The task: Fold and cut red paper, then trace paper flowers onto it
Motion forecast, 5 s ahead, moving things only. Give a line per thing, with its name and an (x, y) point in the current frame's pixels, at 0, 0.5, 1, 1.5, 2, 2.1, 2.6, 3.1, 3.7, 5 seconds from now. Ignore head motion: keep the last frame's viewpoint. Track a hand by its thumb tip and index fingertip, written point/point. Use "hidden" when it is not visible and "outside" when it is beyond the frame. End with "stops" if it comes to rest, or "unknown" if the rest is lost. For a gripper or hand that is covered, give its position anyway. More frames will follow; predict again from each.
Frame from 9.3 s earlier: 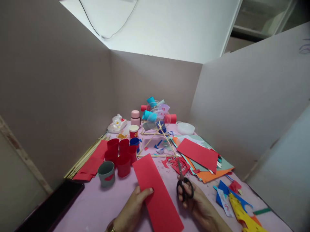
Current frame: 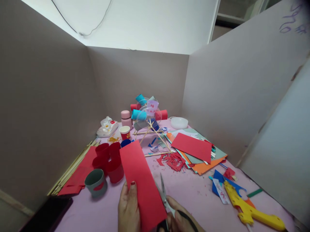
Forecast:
folded red paper: (142, 184) outside outside outside outside outside outside outside outside outside
black-handled scissors: hidden (205, 225) outside outside outside outside outside outside outside outside
left hand: (138, 179)/(137, 177) (149, 224)/outside outside/(182, 217) unknown

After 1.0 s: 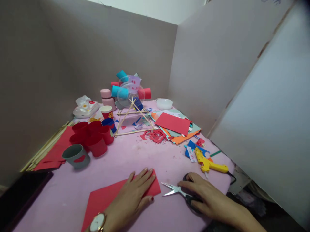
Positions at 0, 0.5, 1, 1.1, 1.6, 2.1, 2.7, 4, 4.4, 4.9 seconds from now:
black-handled scissors: (181, 190) (180, 195) (174, 193) (174, 193) (172, 189) (173, 192) (171, 191) (170, 193) (169, 195) (165, 195)
right hand: (197, 204)/(179, 192) (194, 205)/(174, 192) (190, 204)/(168, 190) (189, 200)/(169, 190) (178, 198)/(174, 195) (178, 198)/(175, 202) (177, 198)/(170, 191) (173, 200)/(167, 195) (172, 202)/(165, 197) (170, 203)/(163, 200)

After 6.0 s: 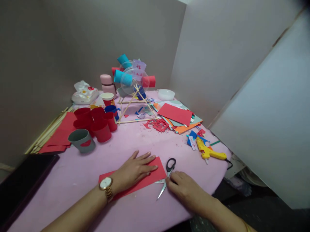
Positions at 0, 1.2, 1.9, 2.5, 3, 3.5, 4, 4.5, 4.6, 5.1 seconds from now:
black-handled scissors: (167, 180) (159, 182) (155, 185) (152, 188) (148, 190) (144, 192) (139, 202) (176, 158) (177, 155) (179, 155)
left hand: (151, 172)/(159, 169) (150, 173)/(158, 170) (149, 173)/(158, 170) (150, 174)/(158, 171) (150, 174)/(158, 172) (150, 174)/(158, 171) (150, 174)/(158, 172) (147, 171)/(154, 166) (145, 172)/(150, 165) (135, 171)/(131, 169)
right hand: (171, 187)/(164, 184) (165, 190)/(157, 188) (160, 192)/(153, 191) (156, 195)/(149, 193) (153, 197)/(145, 194) (149, 198)/(141, 197) (143, 206)/(135, 204) (177, 165)/(171, 159) (179, 158)/(174, 155) (162, 165)/(160, 160)

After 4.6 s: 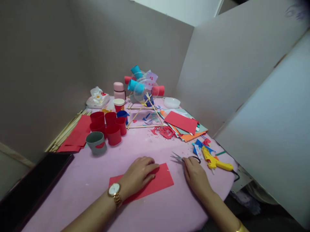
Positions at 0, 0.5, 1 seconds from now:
folded red paper: (141, 183) (142, 185) (142, 166)
left hand: (154, 176)/(158, 170) (145, 174)/(141, 172) (149, 151)/(143, 159)
right hand: (187, 165)/(181, 162) (170, 170)/(168, 165) (168, 159)/(166, 164)

